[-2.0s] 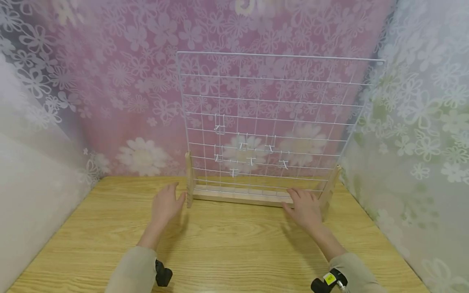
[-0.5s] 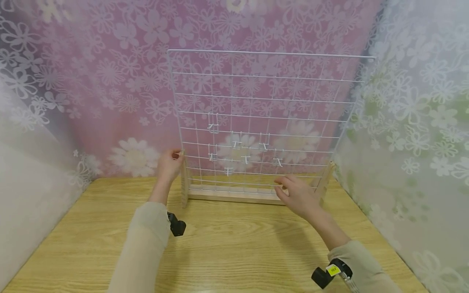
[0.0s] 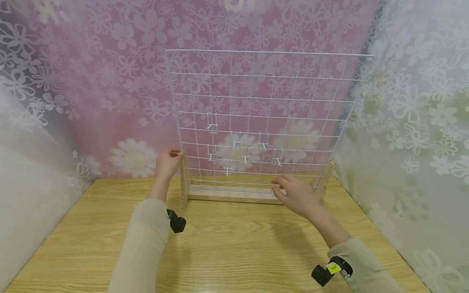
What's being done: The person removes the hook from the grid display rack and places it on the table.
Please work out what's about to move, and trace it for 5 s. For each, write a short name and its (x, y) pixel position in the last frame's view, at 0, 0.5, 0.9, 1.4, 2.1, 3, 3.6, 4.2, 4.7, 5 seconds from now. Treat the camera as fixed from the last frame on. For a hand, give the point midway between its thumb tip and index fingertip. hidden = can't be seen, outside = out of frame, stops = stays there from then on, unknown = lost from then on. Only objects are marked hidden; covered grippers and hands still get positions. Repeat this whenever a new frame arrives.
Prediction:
white metal hook: (278, 161) (278, 161) (278, 161) (278, 161) (278, 159) (280, 156) (269, 160) (257, 180) (238, 197) (230, 204)
right hand: (276, 186) (281, 174) (287, 162) (285, 158) (281, 159) (284, 158) (279, 167) (267, 185) (249, 201) (242, 206)

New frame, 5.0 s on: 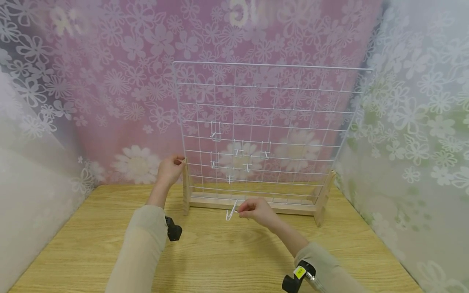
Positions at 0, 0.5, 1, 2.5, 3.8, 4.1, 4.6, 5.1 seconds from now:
white metal hook: (232, 211) (223, 229) (219, 239) (210, 241) stops
right hand: (244, 213) (233, 228) (229, 236) (221, 239) (233, 226) (240, 218) (257, 200) (267, 181)

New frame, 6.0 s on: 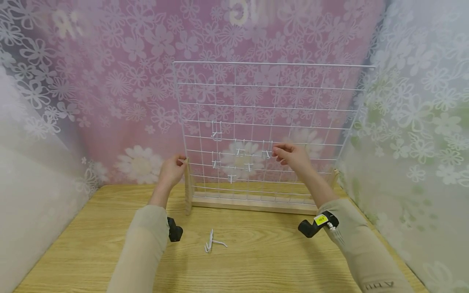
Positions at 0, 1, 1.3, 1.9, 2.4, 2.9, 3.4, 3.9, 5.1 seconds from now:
white metal hook: (267, 152) (267, 151) (267, 150) (267, 151) (262, 159) (254, 179) (247, 198) (243, 214) (237, 238)
right hand: (277, 148) (269, 151) (270, 151) (271, 152) (270, 163) (264, 184) (257, 202) (254, 215) (247, 238)

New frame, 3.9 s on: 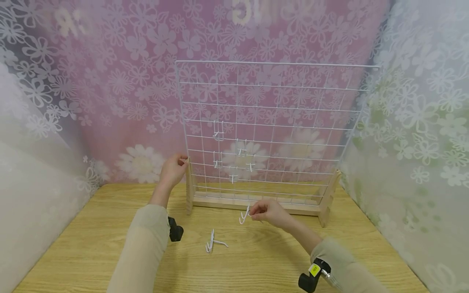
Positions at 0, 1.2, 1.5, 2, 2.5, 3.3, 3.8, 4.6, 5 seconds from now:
white metal hook: (245, 215) (238, 239) (238, 241) stops
right hand: (256, 216) (248, 238) (247, 241) (246, 241) (245, 241) (250, 230) (257, 203) (261, 172) (257, 166)

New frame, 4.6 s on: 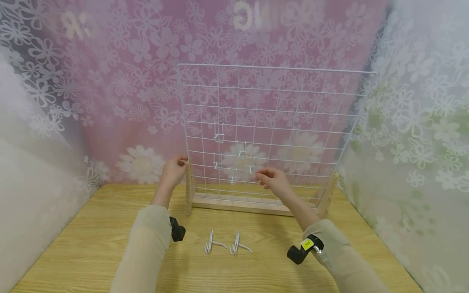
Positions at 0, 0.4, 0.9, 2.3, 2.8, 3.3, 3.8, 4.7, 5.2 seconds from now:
white metal hook: (250, 168) (250, 168) (251, 168) (253, 163) (252, 164) (255, 168) (256, 177) (260, 198) (260, 217)
right hand: (261, 174) (256, 167) (254, 167) (257, 164) (258, 165) (261, 172) (264, 183) (269, 203) (272, 220)

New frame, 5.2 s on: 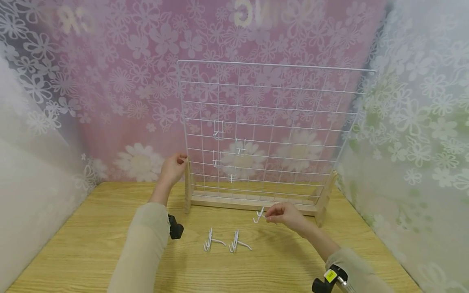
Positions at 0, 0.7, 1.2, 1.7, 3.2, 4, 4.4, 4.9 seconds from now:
white metal hook: (259, 215) (261, 230) (261, 237) (261, 240) stops
right hand: (271, 217) (272, 231) (271, 237) (271, 240) (270, 241) (274, 214) (275, 201) (274, 186)

